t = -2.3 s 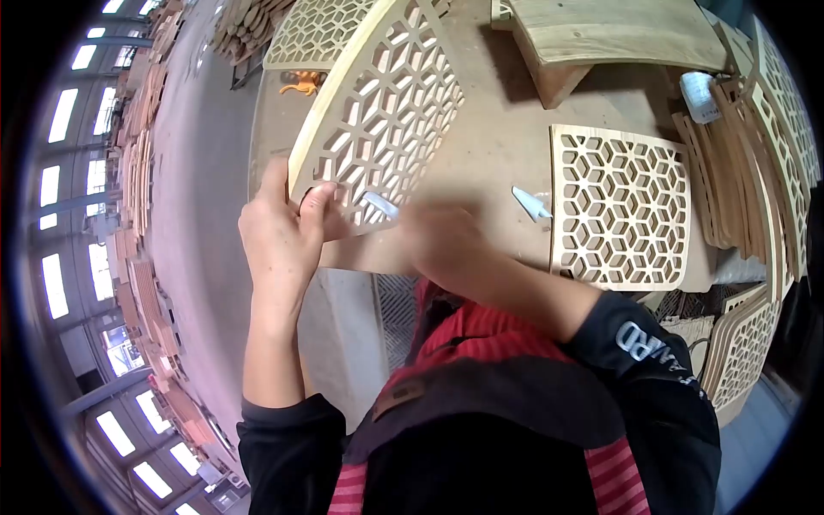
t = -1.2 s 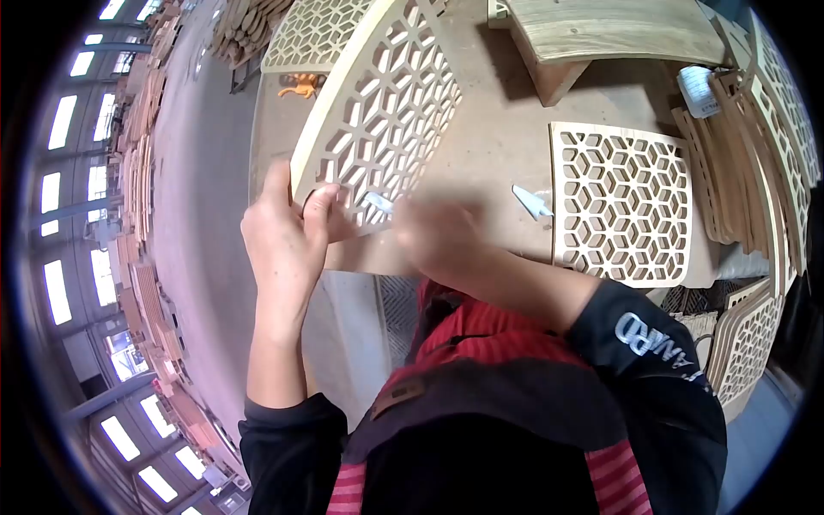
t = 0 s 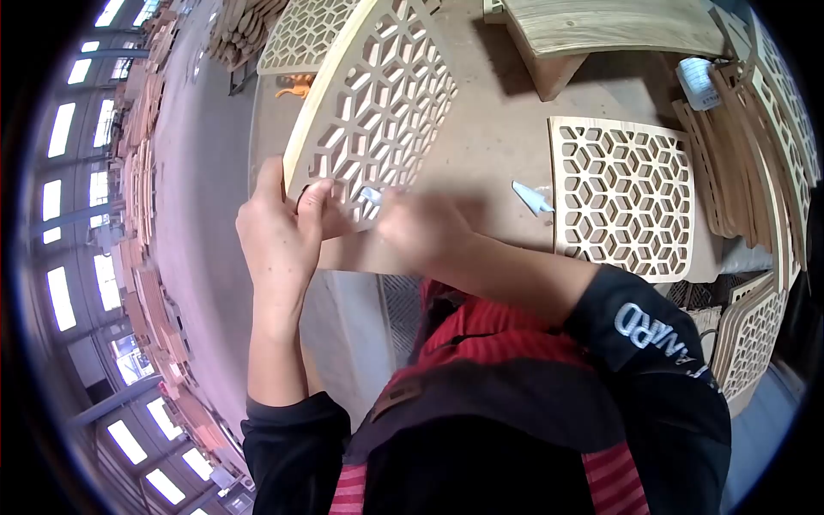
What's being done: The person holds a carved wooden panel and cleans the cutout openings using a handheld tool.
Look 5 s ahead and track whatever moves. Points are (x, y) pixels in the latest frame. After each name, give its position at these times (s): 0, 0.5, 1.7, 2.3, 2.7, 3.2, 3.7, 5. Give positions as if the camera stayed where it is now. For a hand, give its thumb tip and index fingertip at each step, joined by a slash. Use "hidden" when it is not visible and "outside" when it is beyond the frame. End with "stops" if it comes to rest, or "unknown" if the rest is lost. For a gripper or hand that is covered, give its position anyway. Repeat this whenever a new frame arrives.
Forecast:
carved wooden lattice panel: (375, 109) (362, 112) (371, 103) (369, 110) (356, 108) (354, 109) (372, 111) (372, 103)
slim metal file with sandpaper tip: (382, 202) (435, 250) (361, 223) (375, 228) (432, 256) (421, 220) (375, 212) (390, 208)
left hand: (323, 178)/(301, 170) (301, 163)/(290, 154) (315, 171)/(295, 172) (318, 174)/(296, 170) (291, 157)/(281, 156) (294, 156)/(282, 154) (323, 172)/(298, 169) (321, 166)/(298, 164)
right hand: (396, 228)/(399, 225) (473, 271)/(479, 268) (385, 251)/(384, 249) (406, 263)/(409, 265) (454, 276)/(470, 280) (452, 241)/(463, 242) (384, 215)/(392, 219) (404, 224)/(413, 225)

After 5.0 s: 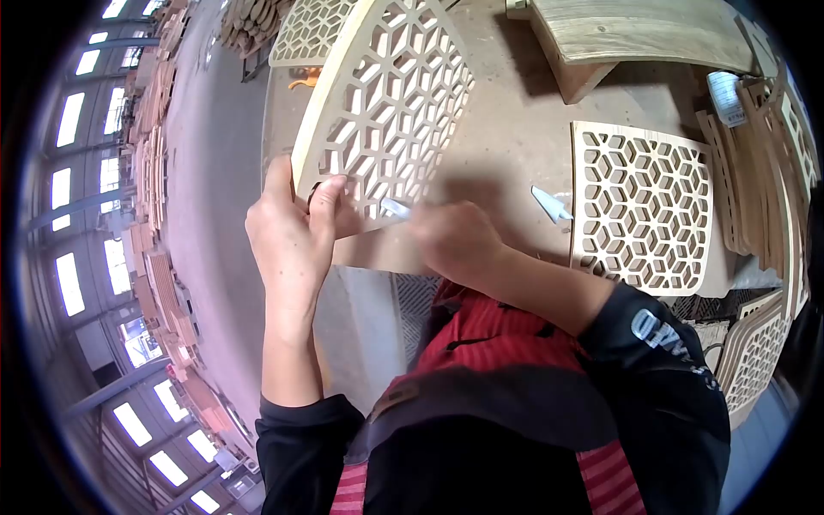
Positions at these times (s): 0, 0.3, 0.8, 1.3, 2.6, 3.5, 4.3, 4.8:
carved wooden lattice panel: (390, 108) (376, 106) (365, 104) (371, 102) (371, 102) (371, 97) (361, 90) (368, 90)
slim metal file with sandpaper tip: (407, 214) (424, 233) (478, 199) (448, 203) (464, 228) (433, 200) (422, 187) (420, 176)
left hand: (335, 176)/(312, 172) (320, 170)/(302, 163) (289, 146)/(282, 140) (302, 157)/(291, 147) (292, 168)/(274, 139) (324, 156)/(293, 135) (319, 139)/(293, 122) (323, 137)/(299, 119)
right hand: (421, 231)/(430, 232) (451, 262)/(463, 264) (497, 224)/(506, 224) (463, 219)/(470, 223) (486, 245)/(496, 250) (440, 215)/(449, 222) (430, 201)/(434, 204) (421, 193)/(430, 197)

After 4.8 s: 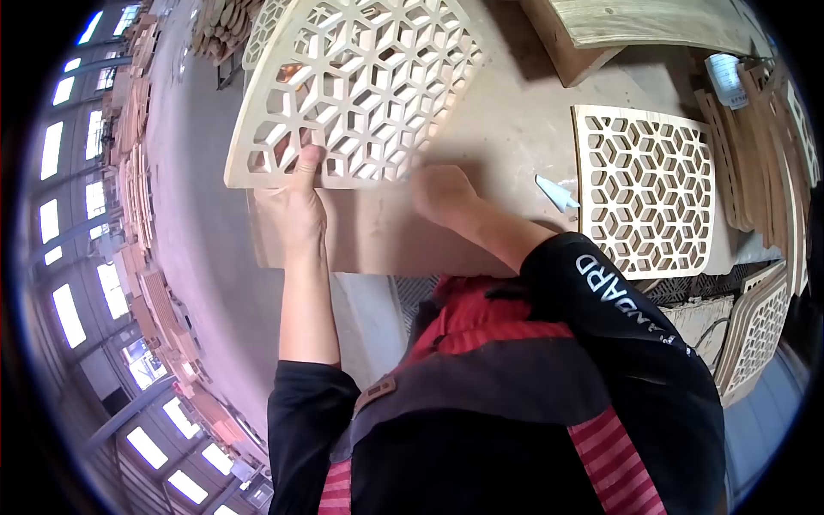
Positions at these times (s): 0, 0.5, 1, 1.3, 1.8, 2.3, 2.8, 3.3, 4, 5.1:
carved wooden lattice panel: (355, 85) (353, 76) (400, 42) (408, 53) (393, 64) (399, 78) (380, 68) (356, 73) (368, 71) (381, 43)
slim metal file with sandpaper tip: (416, 173) (452, 208) (463, 198) (447, 238) (442, 241) (403, 229) (426, 224) (387, 231) (391, 218) (399, 209)
left hand: (310, 143)/(280, 125) (287, 113)/(262, 95) (333, 23)/(311, 6) outside (356, 66)/(336, 41) (362, 93)/(355, 80) (354, 91)/(340, 78) (325, 93)/(318, 80) (337, 87)/(328, 67) (355, 79)/(342, 67)
right hand: (418, 190)/(428, 194) (478, 228)/(487, 232) (491, 228)/(492, 217) (487, 266)/(485, 259) (488, 268)/(484, 261) (415, 244)/(424, 248) (439, 235)/(437, 238) (404, 250)/(404, 249) (399, 238)/(411, 242) (415, 230)/(423, 233)

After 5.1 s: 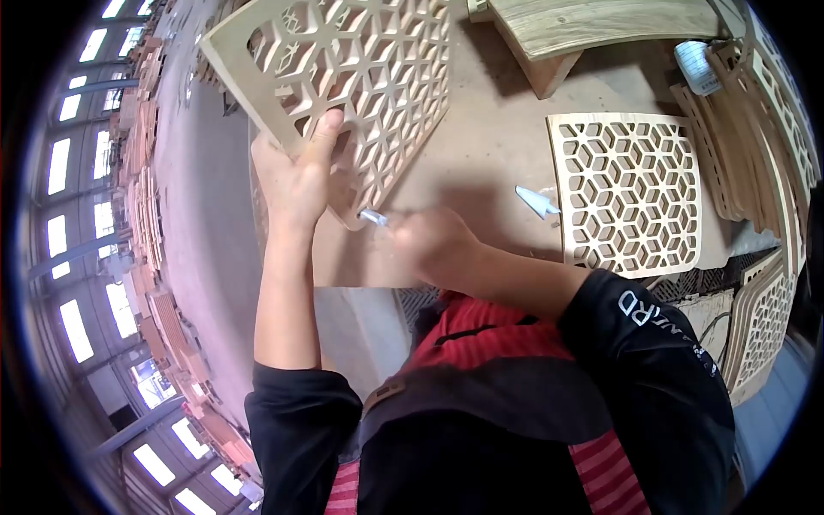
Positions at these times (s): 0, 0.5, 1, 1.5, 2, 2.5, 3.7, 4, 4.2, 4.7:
carved wooden lattice panel: (354, 80) (351, 79) (291, 127) (286, 141) (301, 142) (324, 130) (319, 148) (322, 151) (325, 152) (330, 142)
slim metal file with sandpaper tip: (385, 221) (378, 213) (459, 232) (414, 239) (424, 228) (430, 228) (384, 243) (376, 241) (378, 238) (372, 225)
left hand: (334, 111)/(325, 101) (325, 105)/(318, 91) (246, 161)/(248, 143) (242, 159)/(244, 142) (247, 155)/(254, 136) (282, 141)/(285, 132) (286, 144)/(292, 139) (289, 150)/(291, 138) (291, 151)/(292, 136) (295, 142)/(297, 133)
right hand: (399, 240)/(407, 242) (397, 237)/(399, 232) (486, 253)/(494, 251) (442, 256)/(452, 261) (453, 245)/(459, 252) (460, 247)/(467, 252) (404, 258)/(413, 260) (401, 254)/(401, 251) (401, 257)/(405, 259) (384, 241)/(394, 242)

